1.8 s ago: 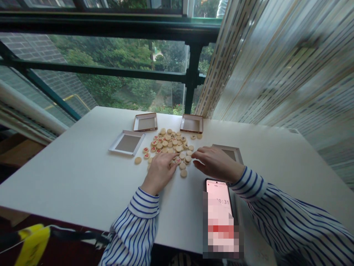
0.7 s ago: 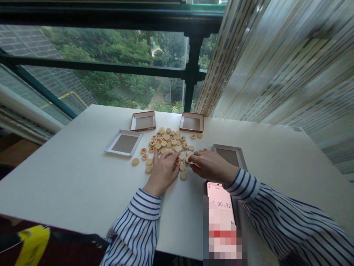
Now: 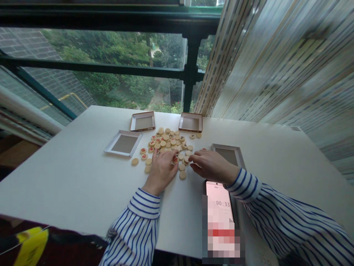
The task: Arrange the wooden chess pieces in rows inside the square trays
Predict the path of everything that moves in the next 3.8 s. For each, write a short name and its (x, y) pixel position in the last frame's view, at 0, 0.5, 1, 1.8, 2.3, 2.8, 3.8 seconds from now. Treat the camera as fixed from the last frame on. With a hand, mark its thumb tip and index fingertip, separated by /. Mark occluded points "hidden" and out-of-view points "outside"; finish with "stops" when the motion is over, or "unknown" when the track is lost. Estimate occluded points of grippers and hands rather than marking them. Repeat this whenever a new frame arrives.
round wooden chess piece with red character: (174, 161) (177, 159) (190, 161) (212, 160) (226, 155) (234, 151) (238, 150)
left hand: (177, 163)/(179, 151) (180, 164)/(180, 150) (191, 165)/(192, 151) (212, 164)/(215, 150) (225, 160)/(228, 145) (233, 155)/(237, 140) (240, 154)/(242, 141)
right hand: (193, 165)/(191, 163) (200, 164)/(198, 162) (213, 163)/(209, 160) (233, 162)/(229, 163) (244, 157)/(240, 158) (249, 152)/(244, 153) (245, 150)/(238, 150)

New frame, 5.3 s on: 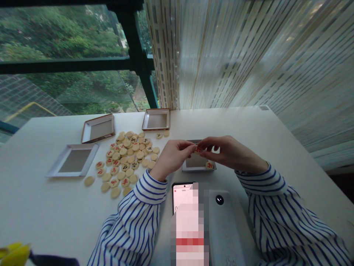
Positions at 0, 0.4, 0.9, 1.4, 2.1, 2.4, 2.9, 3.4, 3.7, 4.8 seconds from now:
round wooden chess piece with red character: (198, 150) (198, 151) (199, 155) (202, 157) (202, 163) stops
left hand: (197, 146)/(200, 148) (197, 147)/(199, 150) (193, 148)/(196, 150) (182, 145)/(181, 140) (183, 149)/(183, 142) stops
right hand: (203, 153)/(196, 150) (201, 154)/(197, 152) (203, 157)/(199, 155) (206, 160)/(203, 159) (204, 163)/(204, 164) stops

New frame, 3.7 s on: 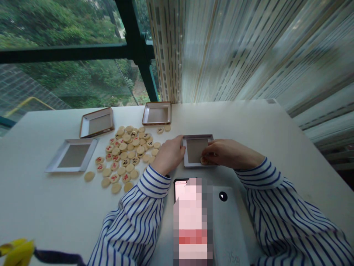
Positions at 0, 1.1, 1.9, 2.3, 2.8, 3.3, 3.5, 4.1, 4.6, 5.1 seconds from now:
left hand: (185, 146)/(185, 138) (185, 146)/(186, 137) (185, 146)/(185, 138) (184, 146)/(185, 138) (185, 146)/(186, 138) (185, 146)/(185, 138) (185, 146)/(185, 138) (185, 146)/(185, 137) (181, 138)/(180, 129) (175, 137)/(175, 130)
right hand: (206, 159)/(205, 160) (206, 159)/(206, 161) (205, 160)/(206, 162) (206, 160)/(207, 162) (206, 159)/(207, 161) (216, 152)/(214, 153) (216, 152)/(214, 153) (216, 151)/(215, 153) (217, 147)/(216, 148) (219, 145)/(217, 145)

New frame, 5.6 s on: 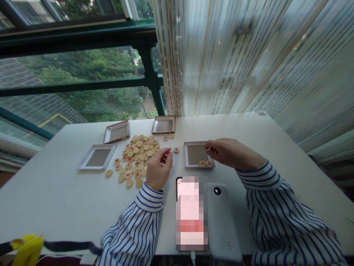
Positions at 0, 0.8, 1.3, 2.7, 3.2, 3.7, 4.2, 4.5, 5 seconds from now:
left hand: (172, 155)/(171, 149) (161, 180)/(162, 173) (162, 181)/(164, 176) (128, 192)/(130, 186) (107, 189)/(110, 182) (98, 175)/(100, 169) (105, 156)/(107, 151) (114, 151)/(117, 146) (128, 157)/(128, 149)
right hand: (210, 151)/(207, 151) (216, 165)/(215, 163) (214, 167)/(213, 164) (186, 168)/(184, 164) (176, 166)/(174, 162) (167, 161)/(164, 158) (162, 153)/(161, 152) (162, 153)/(159, 153) (152, 153)/(151, 154)

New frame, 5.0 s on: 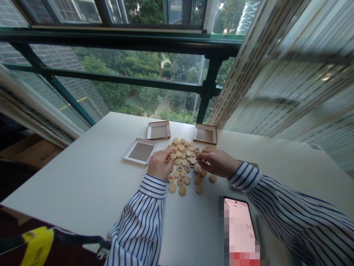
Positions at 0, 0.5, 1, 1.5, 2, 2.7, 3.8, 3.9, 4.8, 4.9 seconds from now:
round wooden chess piece with red character: hidden hidden (172, 151) (169, 151) (166, 151) (167, 158) (157, 174) (157, 175) (170, 152) (171, 152)
left hand: (172, 159)/(173, 151) (175, 160)/(177, 151) (175, 159)/(176, 151) (169, 153)/(165, 148) (163, 150)/(164, 148) (165, 156)/(165, 154) (144, 166)/(144, 165) (145, 167)/(145, 166) stops
right hand: (201, 163)/(198, 163) (199, 164)/(194, 163) (196, 166)/(192, 165) (194, 166)/(193, 166) (194, 166)/(191, 166) (179, 162)/(177, 157) (159, 177)/(160, 175) (158, 177)/(161, 176) (167, 154)/(168, 151) (167, 154)/(168, 151)

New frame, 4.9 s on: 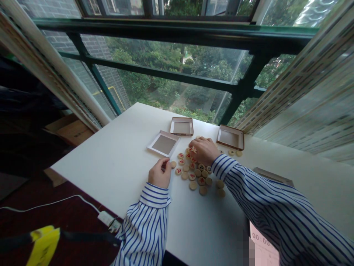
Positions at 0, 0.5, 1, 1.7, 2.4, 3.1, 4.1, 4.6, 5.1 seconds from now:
round wooden chess piece with red character: (194, 150) (190, 150) (184, 148) hidden hidden hidden (213, 156) (233, 167) (251, 174)
left hand: (170, 162)/(170, 160) (170, 162)/(171, 160) (170, 162)/(171, 160) (172, 160)/(173, 158) (182, 146)/(185, 141) (180, 145)/(183, 139) (213, 156)/(209, 153) (235, 167)/(230, 162) (254, 173)/(246, 168)
right hand: (190, 151)/(191, 148) (189, 151)/(189, 149) (183, 149)/(184, 150) (195, 142)/(193, 141) (191, 145)/(190, 143) (191, 142)/(190, 139) (213, 159)/(213, 152) (235, 171)/(234, 164) (257, 180)/(253, 172)

